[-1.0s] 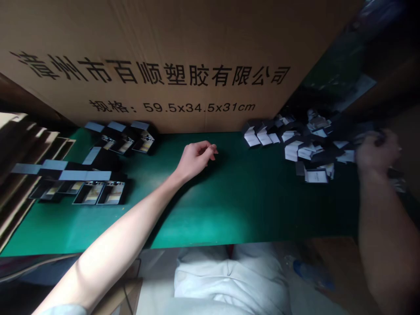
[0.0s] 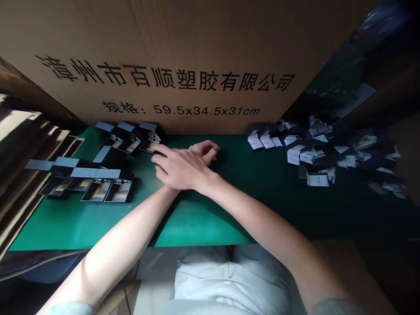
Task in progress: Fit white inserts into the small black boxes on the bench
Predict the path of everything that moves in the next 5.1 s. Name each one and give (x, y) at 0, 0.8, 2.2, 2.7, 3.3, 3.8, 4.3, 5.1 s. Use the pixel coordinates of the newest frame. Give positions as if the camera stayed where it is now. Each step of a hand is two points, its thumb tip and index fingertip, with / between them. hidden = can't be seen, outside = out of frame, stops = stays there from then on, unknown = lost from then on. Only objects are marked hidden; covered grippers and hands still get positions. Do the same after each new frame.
small black box with open lid: (150, 137) (200, 127) (213, 148) (212, 146) (219, 147) (226, 150) stops
white folded insert: (277, 141) (277, 141) (276, 142) (259, 139) (240, 148) (234, 150) (230, 157) (228, 155)
left hand: (215, 146)/(217, 148) (215, 147)/(212, 151) (216, 138)/(218, 135) (214, 136)/(214, 136) (221, 156)/(223, 137) (230, 169)/(229, 134) (232, 171)/(228, 140) (233, 160)/(231, 143)
right hand: (160, 165)/(154, 165) (203, 147)/(192, 141) (277, 148)/(274, 138) (265, 143)/(260, 135) (245, 145)/(242, 143) (237, 149)/(236, 149) (236, 156)/(229, 156) (231, 160)/(225, 155)

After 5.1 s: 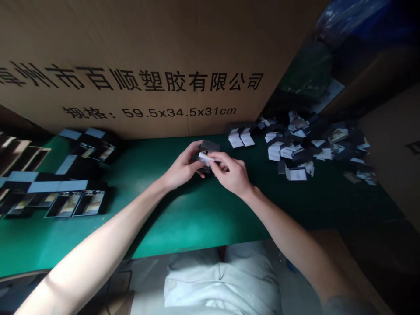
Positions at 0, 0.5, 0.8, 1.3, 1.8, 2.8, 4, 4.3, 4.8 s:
left hand: (211, 163)/(210, 145) (211, 165)/(210, 146) (210, 165)/(209, 147) (208, 163)/(204, 147) (212, 176)/(212, 139) (212, 178)/(215, 141) (208, 164)/(211, 142) stops
right hand: (210, 162)/(205, 158) (210, 161)/(203, 157) (210, 161)/(203, 156) (211, 162)/(208, 165) (210, 164)/(203, 164) (211, 165)/(210, 173) (207, 164)/(208, 173) (208, 164)/(204, 165) (206, 164)/(204, 153)

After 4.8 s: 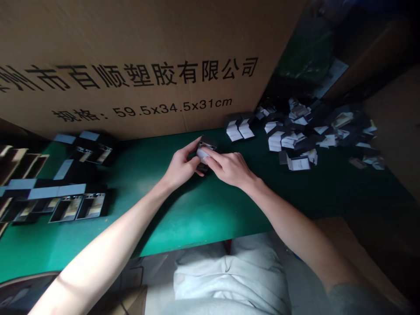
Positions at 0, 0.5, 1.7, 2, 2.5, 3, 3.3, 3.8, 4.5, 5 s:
small black box with open lid: (206, 154) (204, 151) (202, 146) (200, 146) stops
white folded insert: (203, 155) (202, 154) (199, 150) stops
left hand: (203, 160)/(207, 138) (201, 158)/(207, 139) (203, 157)/(201, 135) (203, 157)/(200, 134) (202, 154)/(199, 139) (201, 153)/(198, 139) (202, 154)/(199, 140) (204, 153)/(199, 140) (201, 155)/(199, 137) (200, 155)/(200, 135)

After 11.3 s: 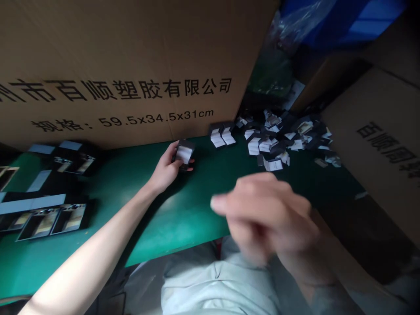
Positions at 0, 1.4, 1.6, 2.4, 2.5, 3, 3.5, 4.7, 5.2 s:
small black box with open lid: (184, 154) (185, 155) (185, 154) (170, 149) stops
white folded insert: (184, 155) (184, 157) (184, 156) (170, 151) stops
white folded insert: (268, 116) (269, 118) (274, 106) (196, 143) stops
left hand: (185, 160)/(184, 141) (186, 161)/(186, 142) (185, 162)/(186, 143) (174, 156)/(171, 141) (175, 156)/(172, 141) (178, 156)/(173, 139) (175, 147)/(172, 135) (167, 139)/(171, 137) (169, 141)/(172, 137)
right hand: (250, 181)/(223, 188) (266, 111)/(270, 110) (273, 101)/(276, 106) (197, 146)/(199, 145) (196, 147)/(198, 146) (195, 148)/(198, 147) (195, 148)/(199, 148) (195, 147)/(200, 150) (197, 146)/(200, 146)

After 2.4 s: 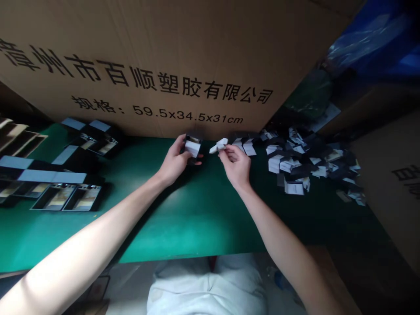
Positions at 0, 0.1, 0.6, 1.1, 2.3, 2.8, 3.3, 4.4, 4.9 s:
left hand: (195, 155)/(195, 140) (196, 156)/(196, 140) (199, 156)/(197, 138) (198, 146)/(196, 133) (193, 137)/(196, 135) (194, 139)/(196, 136) (196, 140)/(197, 137) (193, 137)/(196, 136) (187, 132)/(198, 138)
right hand: (219, 150)/(220, 149) (218, 151)/(220, 150) (216, 152)/(219, 151) (217, 152)/(221, 152) (218, 150)/(222, 155) (219, 149)/(222, 150) (221, 151)/(222, 148) (220, 150)/(227, 145) (211, 158)/(219, 140)

